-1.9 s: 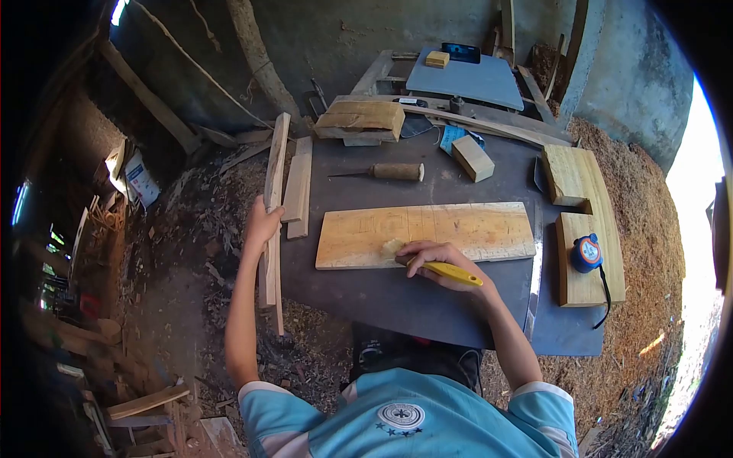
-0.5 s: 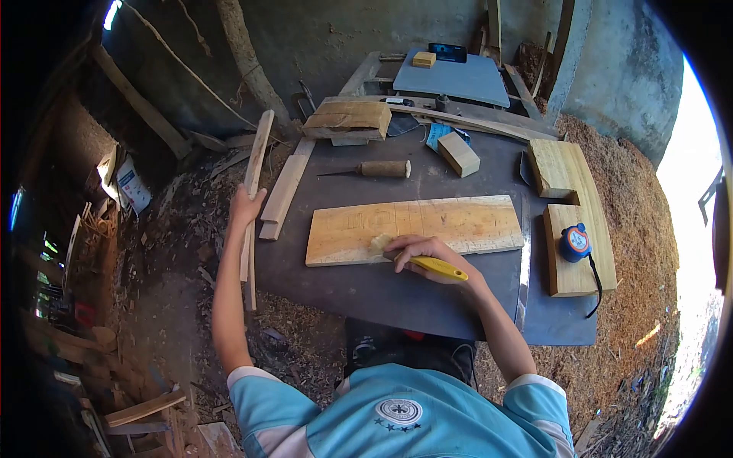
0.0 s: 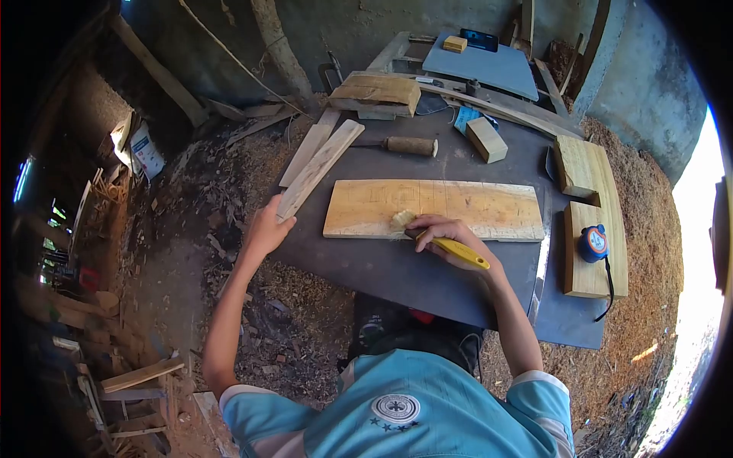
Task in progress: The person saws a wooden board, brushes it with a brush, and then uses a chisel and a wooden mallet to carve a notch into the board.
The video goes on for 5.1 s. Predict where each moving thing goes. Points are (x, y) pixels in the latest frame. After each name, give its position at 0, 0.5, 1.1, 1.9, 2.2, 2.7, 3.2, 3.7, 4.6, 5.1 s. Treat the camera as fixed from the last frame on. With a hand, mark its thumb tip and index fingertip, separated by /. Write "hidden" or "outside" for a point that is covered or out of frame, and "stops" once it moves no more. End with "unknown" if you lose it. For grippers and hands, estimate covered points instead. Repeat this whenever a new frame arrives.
long narrow wooden strip: (292, 200) (306, 193) (316, 183) (316, 178) (311, 177) stops
yellow-handled brush: (441, 240) (441, 245) (441, 245) (442, 243) (442, 243) (535, 190) (440, 198) (427, 132) (498, 154) (498, 162)
wooden-handled chisel: (400, 145) (400, 145) (400, 145) (400, 145) (400, 145) (400, 145) (405, 144) (369, 109) (405, 135) (400, 137)
left hand: (292, 220)/(279, 197) (315, 201)/(299, 188) (325, 188)/(309, 169) (320, 184)/(309, 152) (321, 179)/(311, 153) (327, 163)/(319, 140) (413, 155)/(422, 133) (380, 104)/(363, 85) (409, 146)/(409, 127) (406, 146)/(404, 127)
right hand: (429, 250)/(420, 249) (428, 251)/(420, 251) (432, 257)/(423, 252) (430, 257)/(423, 251) (429, 254)/(422, 251) (522, 187)/(527, 179) (424, 212)/(422, 207) (425, 145)/(425, 141) (490, 151)/(494, 145) (538, 163)/(554, 162)

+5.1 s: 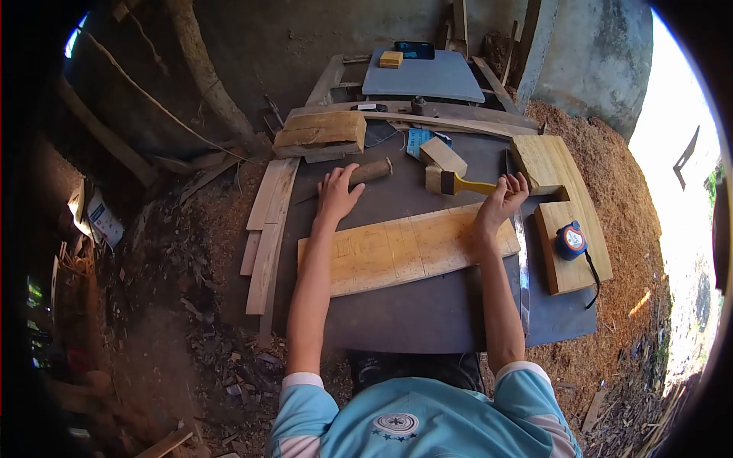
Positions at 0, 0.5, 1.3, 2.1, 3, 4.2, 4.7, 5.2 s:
blue tape measure: (570, 240) (570, 240) (572, 241) (484, 149) (486, 158) (475, 156) stops
thick notched wooden board: (570, 204) (570, 204) (570, 204) (570, 204) (576, 210) (408, 237) (405, 230) (412, 231)
left hand: (361, 186)/(356, 166) (366, 177)/(359, 164) (573, 249)/(580, 210) (499, 158)/(489, 140) (501, 166)/(496, 150) (281, 245)/(286, 222) (298, 238)/(297, 223) (315, 224)/(314, 206)
right hand: (503, 178)/(518, 173) (449, 192)/(451, 181) (598, 280)/(606, 279) (606, 283)/(610, 279) (604, 265)/(612, 267) (511, 201)/(504, 190) (488, 195)/(491, 182) (499, 201)/(506, 200)

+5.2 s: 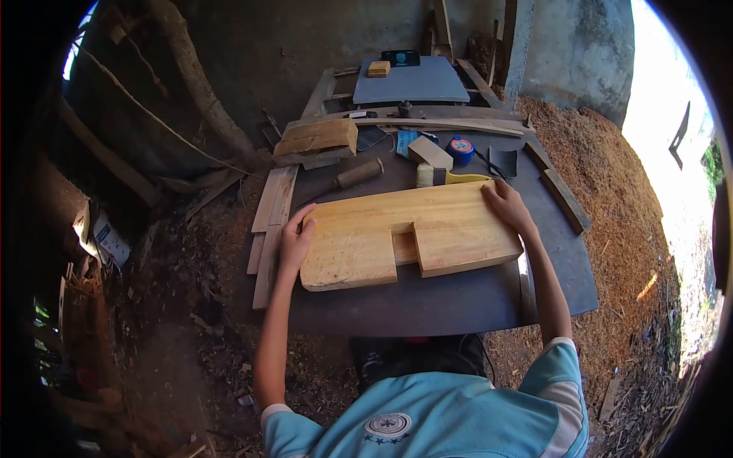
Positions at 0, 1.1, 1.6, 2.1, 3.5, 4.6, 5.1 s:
wooden-handled chisel: (349, 179) (360, 167) (363, 171) (364, 165) (373, 147) stops
long wooden mallet: (558, 185) (558, 185) (557, 185) (595, 188) (474, 137) (476, 135) (461, 144)
left hand: (314, 221)/(313, 205) (373, 176)/(367, 155) (367, 180)/(364, 156) (366, 175)/(362, 151) (392, 131)/(381, 127) (372, 131)/(375, 122) (379, 142)/(373, 135)
right hand: (484, 187)/(492, 186) (493, 190)/(493, 187) (570, 223)/(588, 213) (635, 114)/(643, 103) (476, 173)/(479, 186) (497, 167)/(479, 182) (476, 179)/(475, 187)

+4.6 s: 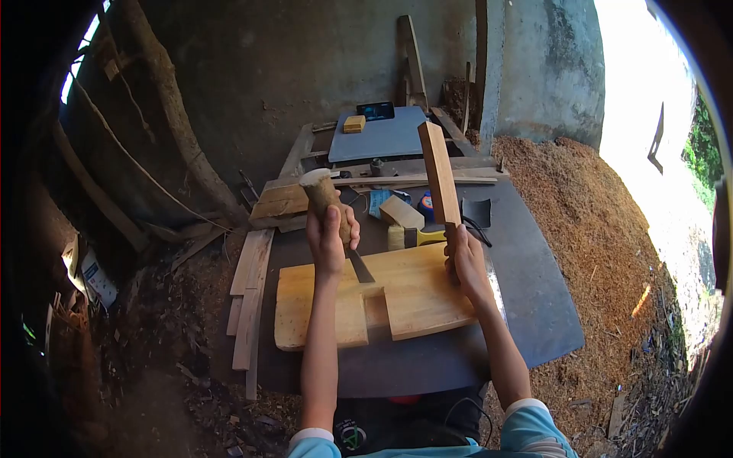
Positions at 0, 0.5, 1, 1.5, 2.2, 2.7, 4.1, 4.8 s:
wooden-handled chisel: (334, 220) (328, 217) (320, 215) (351, 246) (332, 234) (343, 224) (346, 252) (354, 223)
long wooden mallet: (443, 192) (426, 201) (447, 205) (434, 216) (420, 278) (429, 281) stops
pink plastic stool: (404, 400) (404, 400) (404, 400) (404, 400) (404, 400) (404, 400) (542, 392) (552, 389)
left hand: (330, 206)/(337, 193) (338, 217)/(335, 206) (346, 217)/(337, 211) (383, 241)/(369, 243) (359, 226)/(352, 232) (368, 215)/(359, 215) (367, 245)/(356, 240) (376, 229)/(371, 217)
right hand: (464, 226)/(447, 241) (442, 240)/(443, 248) (451, 246)/(453, 252) (442, 257)/(448, 269) (437, 320)/(455, 316) (460, 354)/(483, 337) (521, 403)/(529, 394) (454, 304)/(466, 295)

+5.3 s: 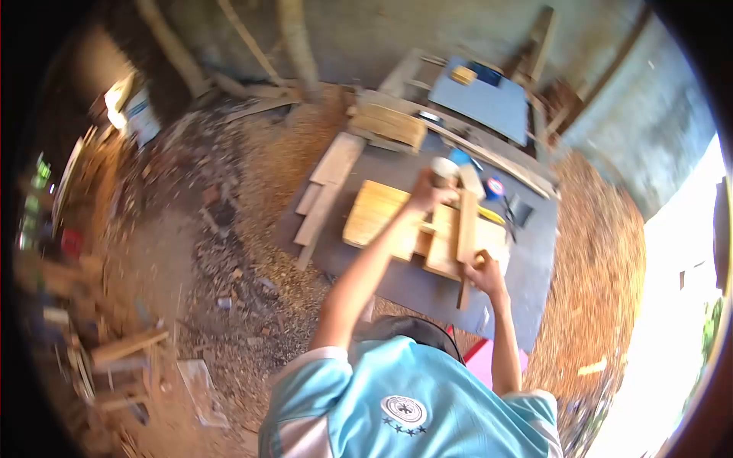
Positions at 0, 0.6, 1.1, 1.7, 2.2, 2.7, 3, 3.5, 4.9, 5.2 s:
wooden-handled chisel: (439, 184) (446, 188) (449, 188) (448, 184) (436, 204) (428, 214) (432, 218) stops
left hand: (457, 194)/(453, 186) (463, 198)/(456, 196) (465, 198)/(458, 196) (467, 190)/(459, 190) (449, 219)/(447, 203) (442, 226)/(440, 213) (444, 230)/(443, 221) stops

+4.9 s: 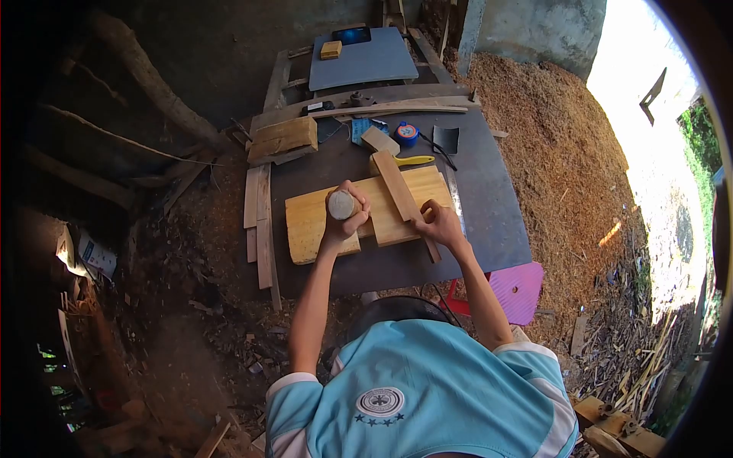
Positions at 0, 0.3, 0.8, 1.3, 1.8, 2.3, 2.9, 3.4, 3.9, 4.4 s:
wooden-handled chisel: (345, 210) (346, 209) (348, 210) (356, 202) (355, 183) (358, 180) (364, 176) (364, 177) (310, 201) (304, 206)
long wooden mallet: (404, 202) (403, 201) (404, 201) (404, 202) (415, 158) (391, 162) (435, 125) (400, 180) (422, 198) (422, 198)
left hand: (364, 213)/(358, 201) (364, 213)/(358, 201) (366, 212)/(361, 205) (373, 206)/(368, 201) (374, 189)/(368, 186) (376, 187)/(371, 184) (381, 183)/(375, 178) (388, 174)/(383, 163) (300, 188)/(300, 189) (295, 197)/(305, 197)
right hand: (418, 223)/(426, 213) (415, 222)/(426, 213) (416, 222)/(426, 213) (416, 226)/(426, 217) (430, 197)/(431, 170) (448, 219)/(445, 159) (459, 194)/(468, 184) (439, 222)/(444, 213) (439, 229)/(446, 228) (436, 225)/(444, 225)

